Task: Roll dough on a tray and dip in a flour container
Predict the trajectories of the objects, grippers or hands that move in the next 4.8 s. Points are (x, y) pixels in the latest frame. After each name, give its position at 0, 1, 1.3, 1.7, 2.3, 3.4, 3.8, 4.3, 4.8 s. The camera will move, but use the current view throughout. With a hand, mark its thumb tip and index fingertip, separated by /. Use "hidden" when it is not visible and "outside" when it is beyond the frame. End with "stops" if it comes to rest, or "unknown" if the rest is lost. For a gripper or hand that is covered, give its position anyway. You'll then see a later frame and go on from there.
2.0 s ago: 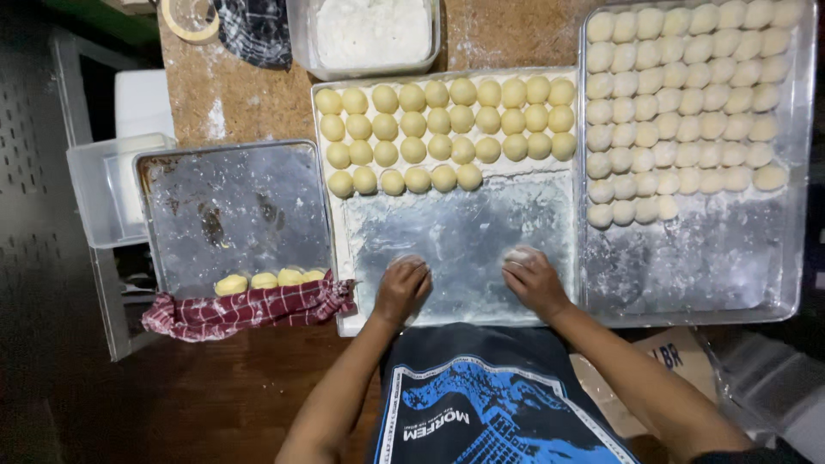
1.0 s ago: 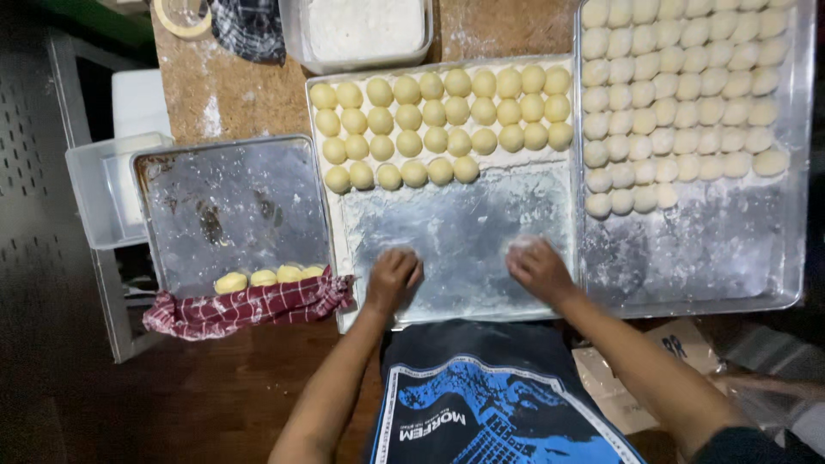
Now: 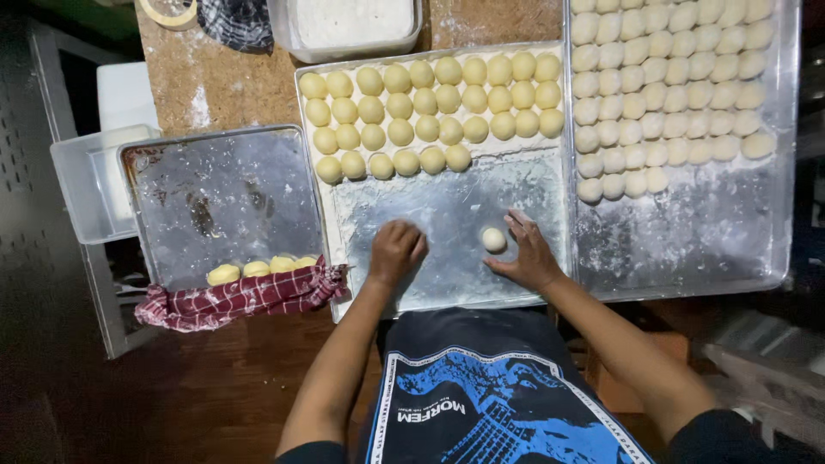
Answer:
dough ball: (402, 242) (415, 267) (350, 67) (359, 43) (350, 32) (349, 31) (343, 32) (344, 30) (417, 89)
dough ball: (492, 238) (486, 259) (408, 58) (382, 41) (379, 27) (370, 18) (377, 24) (379, 16) (621, 214)
left hand: (425, 234)/(420, 234) (418, 275)/(428, 260) (359, 71)/(352, 52) (365, 46)/(359, 32) (341, 33)/(348, 10) (348, 38)/(351, 20) (345, 40)/(345, 23) (350, 32)/(349, 20) (430, 85)/(426, 81)
right hand: (486, 257)/(506, 218) (488, 267)/(476, 254) (404, 74)/(398, 46) (375, 56)/(379, 40) (377, 30)/(370, 16) (367, 29)/(366, 12) (375, 35)/(371, 18) (374, 20)/outside (615, 218)/(621, 200)

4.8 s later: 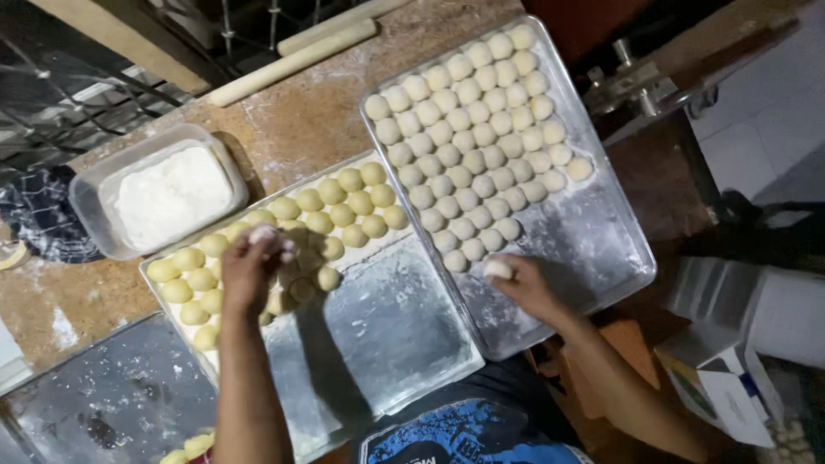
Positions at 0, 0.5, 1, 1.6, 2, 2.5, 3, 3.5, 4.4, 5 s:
dough ball: (264, 237) (366, 276) (473, 295) (555, 217) (544, 217) stops
dough ball: (498, 269) (527, 220) stops
dough ball: (173, 459) (173, 459) (173, 459) (173, 459) (173, 459) (173, 459) outside outside (180, 425) (330, 363)
dough ball: (196, 447) (196, 447) (196, 447) (196, 447) (196, 447) (196, 447) (187, 450) (208, 439) (215, 391) (397, 333)
left hand: (271, 234)/(269, 228) (380, 272)/(374, 267) (487, 299)/(481, 284) (429, 330)/(420, 308) (408, 332)/(403, 311) (175, 456)/(183, 441) outside outside/(143, 462) (149, 444)/(167, 425) (324, 380)/(315, 359)
right hand: (491, 279)/(491, 259) (532, 236)/(548, 218) (480, 289)/(466, 273) (545, 239)/(552, 220) (554, 211)/(571, 202) (395, 295)/(392, 270) (178, 453)/(176, 447) (207, 454)/(198, 442) (190, 406)/(198, 391) (384, 343)/(392, 318)

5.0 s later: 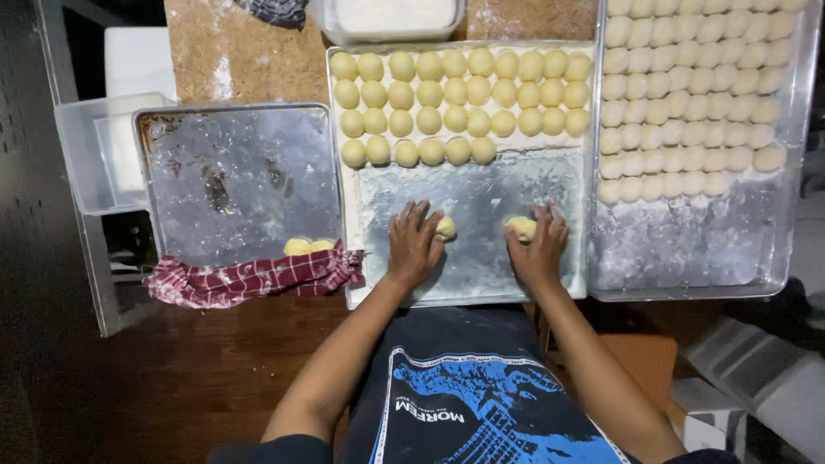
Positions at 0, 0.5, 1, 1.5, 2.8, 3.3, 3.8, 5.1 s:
dough ball: (442, 228) (426, 234) (419, 230) (421, 225) (452, 211) (425, 212) (412, 232) (427, 253)
dough ball: (521, 228) (525, 222) (523, 226) (528, 219) (503, 214) (523, 207) (540, 226) (520, 244)
left hand: (439, 238)/(442, 214) (432, 232)/(430, 223) (437, 238)/(434, 223) (436, 227)/(430, 214) (474, 209)/(471, 204) (450, 206)/(444, 206) (434, 226)/(431, 224) (450, 247)/(445, 246)
right hand: (509, 230)/(532, 209) (518, 221)/(524, 207) (511, 228)/(517, 212) (515, 219)/(524, 206) (479, 218)/(489, 213) (500, 207)/(505, 203) (514, 222)/(523, 225) (498, 248)/(501, 243)

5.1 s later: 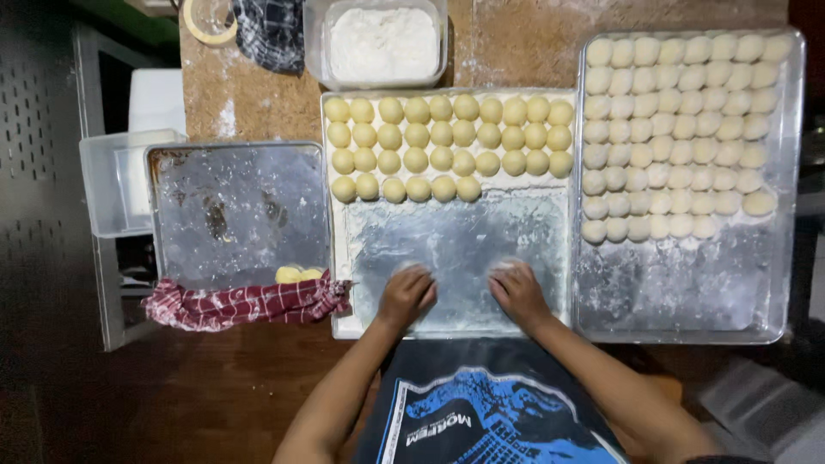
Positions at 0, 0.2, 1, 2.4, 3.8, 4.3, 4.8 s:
dough ball: (415, 285) (411, 251) (404, 279) (412, 286) (434, 276) (409, 271) (423, 278)
dough ball: (507, 280) (501, 247) (519, 270) (514, 277) (486, 273) (500, 266) (496, 263)
left hand: (437, 281)/(432, 279) (434, 247)/(430, 247) (426, 275)/(423, 274) (432, 283)/(428, 283) (455, 276)/(450, 275) (430, 262)/(425, 266) (425, 285)/(421, 258)
right hand: (486, 282)/(489, 278) (482, 249)/(484, 243) (503, 270)/(505, 270) (496, 279)/(498, 275) (466, 278)/(468, 272) (487, 285)/(503, 246) (496, 277)/(486, 252)

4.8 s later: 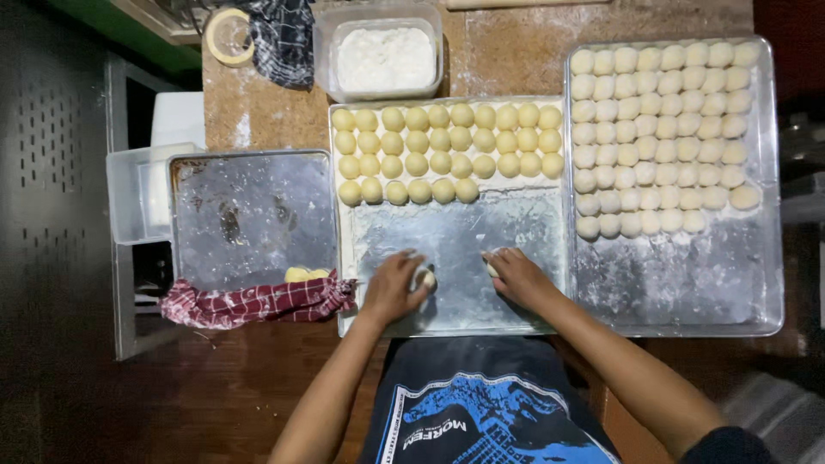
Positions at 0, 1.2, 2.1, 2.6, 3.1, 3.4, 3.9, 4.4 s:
dough ball: (424, 277) (381, 87) (378, 91) (376, 79) (374, 73) (384, 73) (487, 265) (525, 243)
dough ball: (494, 267) (400, 88) (405, 89) (400, 73) (403, 74) (488, 186) (772, 252) (706, 225)
left hand: (426, 284)/(423, 258) (388, 74)/(383, 84) (380, 84)/(376, 80) (381, 85)/(379, 75) (384, 83)/(383, 67) (392, 73)/(385, 64) (494, 267)/(496, 259) (538, 244)/(535, 236)
right hand: (494, 280)/(484, 256) (394, 97)/(396, 85) (404, 94)/(404, 90) (398, 81)/(393, 66) (399, 73)/(398, 55) (488, 180)/(489, 171) (760, 245)/(781, 235) (705, 233)/(729, 223)

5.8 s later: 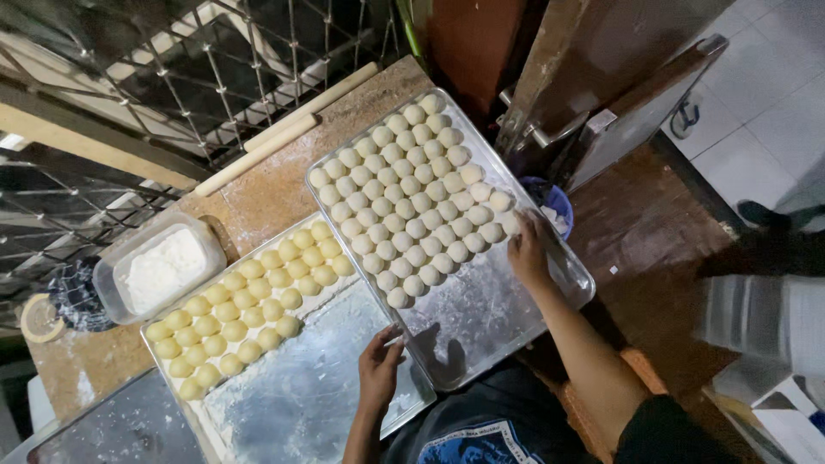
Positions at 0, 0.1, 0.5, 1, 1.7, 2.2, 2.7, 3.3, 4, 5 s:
dough ball: hidden hidden outside outside outside outside outside outside (241, 423) (261, 413)
dough ball: hidden hidden outside outside outside outside outside (291, 410) (310, 395) (318, 380)
left hand: (400, 341)/(398, 327) (397, 341)/(395, 327) (366, 369)/(363, 358) outside outside outside outside (209, 458)/(199, 443) (284, 401)/(265, 388) (304, 396)/(296, 384)
right hand: (517, 236)/(515, 209) (518, 235)/(513, 204) (520, 248)/(511, 238) (306, 352)/(295, 352) outside/(228, 460) outside/(228, 461) outside/(173, 463) (324, 392)/(331, 369) (329, 387)/(316, 384) (332, 381)/(331, 373)

